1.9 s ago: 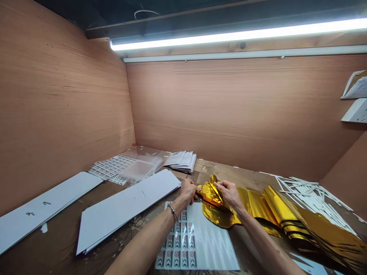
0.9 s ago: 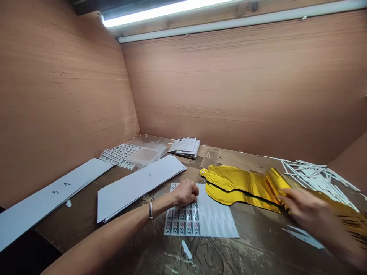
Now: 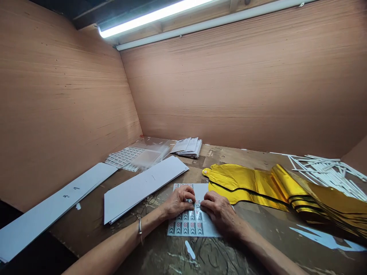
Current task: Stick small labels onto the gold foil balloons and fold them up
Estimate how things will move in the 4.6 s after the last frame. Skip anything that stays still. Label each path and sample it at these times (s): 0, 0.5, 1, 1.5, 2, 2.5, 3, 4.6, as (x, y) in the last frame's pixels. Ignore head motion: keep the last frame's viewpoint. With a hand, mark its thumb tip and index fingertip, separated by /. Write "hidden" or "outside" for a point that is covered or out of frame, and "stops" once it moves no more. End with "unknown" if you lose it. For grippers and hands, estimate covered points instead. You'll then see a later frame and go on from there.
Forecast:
small printed label: hidden hidden hidden hidden (204, 192) (215, 165) (213, 166) hidden
left hand: (195, 208)/(197, 206) (200, 206)/(197, 211) (197, 201)/(198, 207) (195, 199)/(197, 206) (198, 209)/(197, 201) (196, 207)/(197, 202) (196, 208)/(197, 203) (207, 169)/(204, 170)
right hand: (204, 205)/(205, 212) (204, 205)/(202, 209) (202, 207)/(201, 210) (205, 208)/(201, 209) (208, 186)/(209, 191) (218, 165)/(218, 169) (216, 165)/(216, 168) (219, 167)/(221, 172)

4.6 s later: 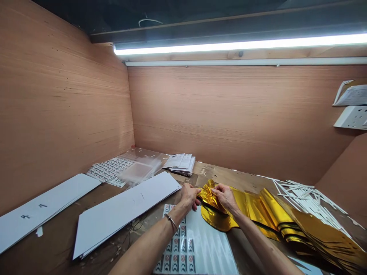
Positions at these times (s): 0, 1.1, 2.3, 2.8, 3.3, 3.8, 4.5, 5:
gold foil balloon: (236, 208) (314, 230) stops
small printed label: hidden hidden hidden hidden (203, 211) (204, 203) hidden hidden
left hand: (201, 189)/(197, 190) (192, 243)/(193, 241) (192, 242)/(193, 243) (192, 231)/(192, 232) (201, 207)/(202, 206) (205, 202)/(205, 198) (196, 189)/(194, 191) (207, 200)/(208, 204)
right hand: (212, 188)/(215, 193) (259, 222)/(256, 217) (200, 226)/(200, 231) (202, 228)/(200, 231) (208, 210)/(206, 214) (207, 207)/(209, 211) (206, 191)/(204, 195) (205, 190)/(204, 192)

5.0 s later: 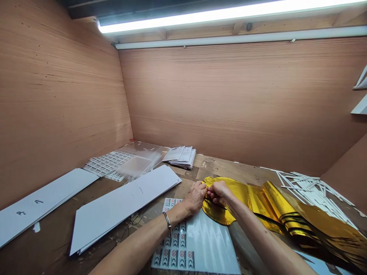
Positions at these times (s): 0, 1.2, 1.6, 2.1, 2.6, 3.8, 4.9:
label sticker sheet: (196, 237) (196, 237) (196, 237) (196, 237) (196, 237) (197, 220) (203, 221)
gold foil balloon: (241, 201) (241, 199) (241, 200) (243, 186) (303, 229) hidden hidden
gold foil balloon: hidden hidden hidden (228, 207) (237, 201) stops
left hand: (208, 194)/(209, 198) (203, 183)/(203, 181) (205, 177)/(202, 181) (204, 184)/(202, 180) (205, 186)/(204, 182) (203, 187)/(203, 182) (203, 182)/(201, 182)
right hand: (205, 183)/(205, 186) (207, 190)/(205, 193) (210, 186)/(213, 190) (239, 173)/(241, 180) (247, 236)/(241, 225) (200, 231)/(193, 227) (211, 189)/(212, 188)

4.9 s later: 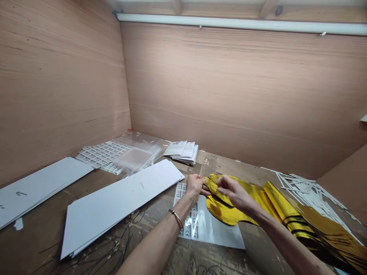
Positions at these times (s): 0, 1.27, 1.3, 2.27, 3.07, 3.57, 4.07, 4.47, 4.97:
label sticker sheet: (206, 219) (206, 219) (206, 219) (198, 212) (202, 214) (198, 212) (203, 214) (210, 213) (211, 214)
gold foil balloon: (244, 201) (241, 199) (242, 198) hidden (312, 215) hidden hidden hidden hidden
left hand: (208, 180)/(205, 180) (206, 182)/(205, 178) (206, 182)/(205, 178) (204, 182)/(206, 182) (210, 172)/(207, 175) (213, 182)/(209, 182) (212, 181)/(209, 181) (210, 181)/(208, 184) (209, 182)/(209, 184)
right hand: (219, 188)/(220, 188) (213, 181)/(212, 182) (213, 182)/(212, 183) unknown

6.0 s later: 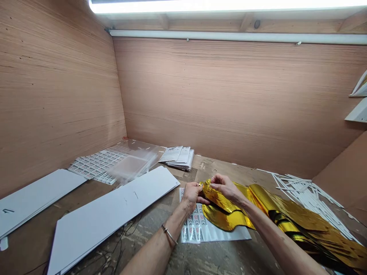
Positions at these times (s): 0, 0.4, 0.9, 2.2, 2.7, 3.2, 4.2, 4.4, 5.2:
gold foil balloon: (236, 203) (236, 202) (238, 202) hidden (304, 222) stops
left hand: (205, 188)/(203, 189) (207, 187)/(202, 190) (208, 182)/(210, 191) (207, 189)/(204, 185) (207, 190)/(203, 185) (206, 190)/(203, 185) (207, 186)/(203, 185) (206, 181)/(207, 184) (213, 185)/(217, 184)
right hand: (212, 185)/(213, 184) (210, 185)/(211, 185) (212, 195)/(210, 195) unknown

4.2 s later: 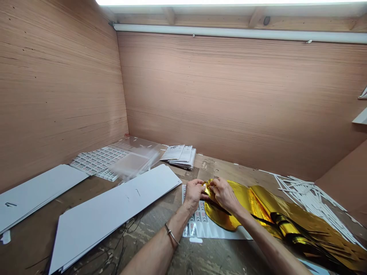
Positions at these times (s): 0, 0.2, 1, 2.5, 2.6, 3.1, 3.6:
gold foil balloon: (239, 202) (241, 203) (245, 204) (308, 223) (309, 228) stops
left hand: (209, 185)/(206, 184) (209, 181)/(209, 183) (217, 185)/(221, 184) (221, 190)/(222, 189) (218, 189)/(217, 190) (216, 188)/(213, 190) (215, 187)/(210, 191)
right hand: (213, 188)/(212, 189) (214, 197)/(212, 194) (219, 192)/(217, 189) (302, 210)/(301, 208) (252, 221)/(246, 220) (197, 227)/(191, 228) (212, 219)/(214, 221)

